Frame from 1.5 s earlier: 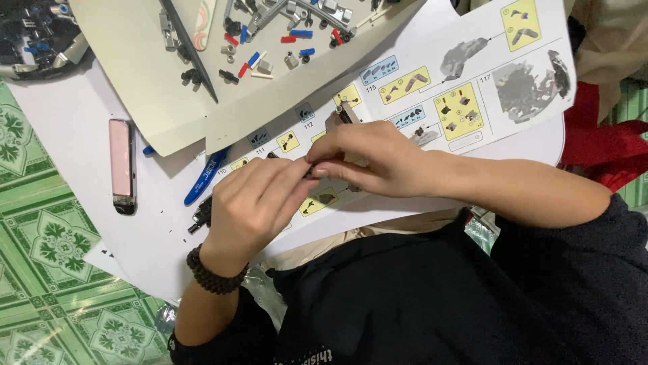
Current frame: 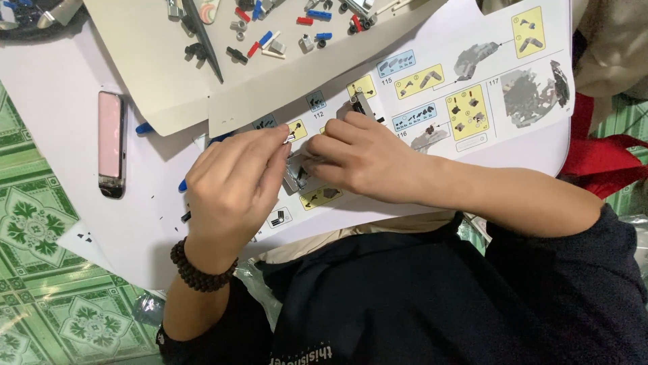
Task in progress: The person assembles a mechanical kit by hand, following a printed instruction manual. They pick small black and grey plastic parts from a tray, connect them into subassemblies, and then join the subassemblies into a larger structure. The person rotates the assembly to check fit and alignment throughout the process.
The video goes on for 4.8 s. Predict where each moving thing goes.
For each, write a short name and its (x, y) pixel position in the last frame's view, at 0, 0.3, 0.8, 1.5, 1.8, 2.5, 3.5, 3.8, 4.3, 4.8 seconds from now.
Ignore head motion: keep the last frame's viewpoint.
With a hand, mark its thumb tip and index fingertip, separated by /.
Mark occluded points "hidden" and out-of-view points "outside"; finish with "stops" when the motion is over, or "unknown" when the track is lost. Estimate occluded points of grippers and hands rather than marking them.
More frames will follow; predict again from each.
small black connector assembly: (290, 139) (289, 141) (287, 147) (314, 158) (314, 157) (313, 153) (331, 158) (322, 157) (323, 162) (318, 168)
left hand: (281, 140)/(286, 132) (282, 140)/(287, 133) (285, 158)/(283, 138) (313, 166)/(301, 150) (306, 172)/(302, 153) (307, 164)/(306, 149) (321, 172)/(327, 151) (312, 167)/(315, 144) (311, 168)/(316, 149) (313, 174)/(310, 159)
right hand: (307, 160)/(312, 164) (320, 159)/(325, 157) (334, 164)/(327, 154) (329, 163)/(331, 163) (330, 161)/(334, 160) (324, 157)/(325, 153) (337, 166)/(342, 174) (333, 178)/(341, 185) (332, 177)/(342, 187) (333, 183)/(335, 184)

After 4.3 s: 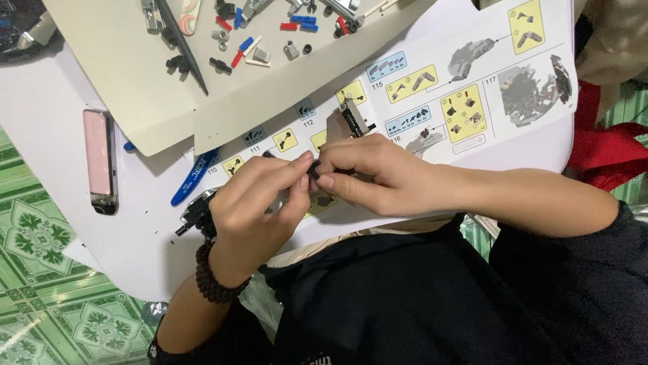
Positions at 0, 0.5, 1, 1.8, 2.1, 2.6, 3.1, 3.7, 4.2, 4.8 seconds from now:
small black connector assembly: (314, 169) (309, 176) (313, 188) (333, 163) (333, 140) (337, 126) (327, 140) (315, 161) (310, 168) (311, 171)
short black cylindrical piece: (268, 155) (268, 155) (268, 155) (268, 155) (268, 155) (275, 171) (281, 187) (293, 171) (303, 172) (305, 173)
left hand: (302, 175)/(306, 156) (304, 181)/(300, 167) (311, 192)/(307, 183) (289, 185)/(292, 167) (282, 179)/(288, 173) (255, 176)/(265, 150) (272, 192)/(277, 174) (296, 184)/(289, 159) (302, 182)/(299, 169) (299, 174)/(302, 162)
right hand: (324, 186)/(335, 195) (325, 192)/(328, 193) (329, 189)/(331, 188) (343, 161)/(337, 175) (347, 136)/(327, 135) (352, 125)/(329, 122) (343, 140)/(321, 134) (330, 168)/(318, 160) (322, 173)/(317, 173) (321, 170)/(314, 172)

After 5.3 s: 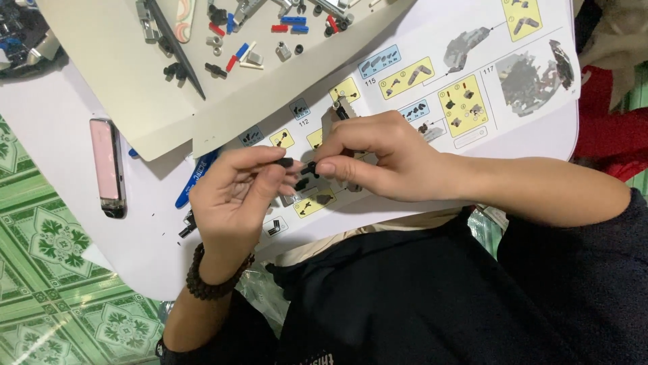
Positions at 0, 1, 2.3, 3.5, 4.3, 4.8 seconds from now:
small black connector assembly: (310, 169) (316, 175) (315, 173) (318, 174) (314, 178) (317, 183)
short black cylindrical piece: (286, 162) (305, 180) (309, 179) (311, 177) (307, 184) (312, 188)
left hand: (277, 165)/(283, 151) (306, 191)/(296, 179) (313, 188)/(302, 180) (303, 168)/(298, 168) (304, 192)/(309, 206) (315, 193)/(313, 206)
right hand: (321, 165)/(319, 175) (328, 179)/(335, 176) (323, 178)/(315, 181) (322, 188)/(323, 189) (322, 179)/(329, 195) (323, 186)/(336, 201)

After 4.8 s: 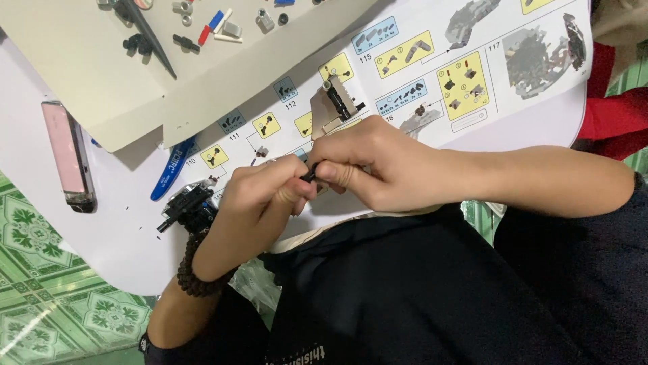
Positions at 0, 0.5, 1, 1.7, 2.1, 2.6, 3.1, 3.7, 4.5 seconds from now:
small black connector assembly: (313, 171) (318, 175) (315, 170) (315, 132) (313, 151) (315, 156) (299, 171) (297, 162) (294, 148)
small black pin: hidden hidden hidden (285, 162) (296, 163) (299, 164) hidden hidden hidden
left hand: (311, 182)/(308, 196) (314, 174)/(302, 203) (283, 174)/(299, 184) (292, 180)/(291, 174) (292, 170)/(290, 159) (296, 181)/(284, 150) (291, 173)/(266, 153) (280, 159)/(254, 143) (294, 148)/(287, 131)
right hand: (319, 175)/(333, 191) (323, 168)/(333, 194) (334, 160)/(328, 199) (333, 141)/(318, 136) (332, 171)/(330, 162) (328, 180)/(298, 153) (318, 180)/(291, 167) (304, 175)/(282, 156) (309, 153)/(298, 139)

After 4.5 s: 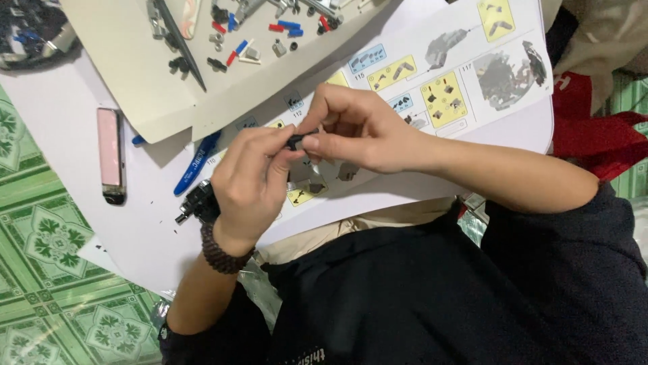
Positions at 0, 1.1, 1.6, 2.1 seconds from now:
small black connector assembly: (298, 141) (272, 142) (256, 150) (242, 137)
left hand: (297, 141)/(293, 126) (263, 156)/(260, 137) (253, 160)/(258, 142) (229, 143)/(252, 113)
right hand: (309, 145)/(301, 134) (333, 280)/(329, 209) (426, 345)/outside (297, 184)/(294, 171)

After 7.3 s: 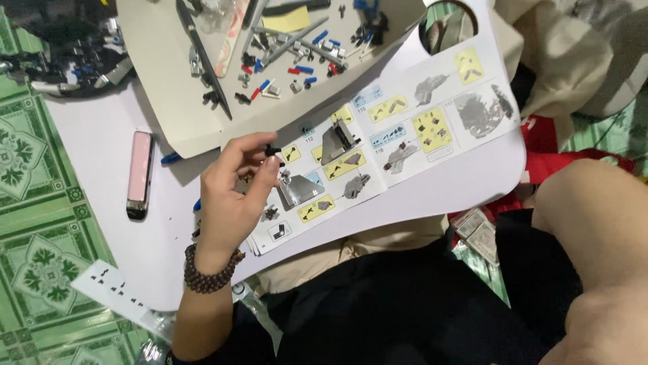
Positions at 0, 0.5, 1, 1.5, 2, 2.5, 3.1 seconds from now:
flat grey wedge plate subassembly: (300, 189) (300, 189) (300, 189) (300, 189) (300, 189) (300, 185) (333, 206)
grey wedge subassembly with black bar: (337, 140) (337, 140) (337, 140) (337, 140) (337, 140) (322, 131) (322, 130)
left hand: (272, 159)/(274, 135) (275, 158)/(276, 135) (277, 164)/(277, 139) (262, 156)/(255, 134) (271, 158)/(263, 137) (272, 156)/(269, 137) (280, 162)/(279, 142)

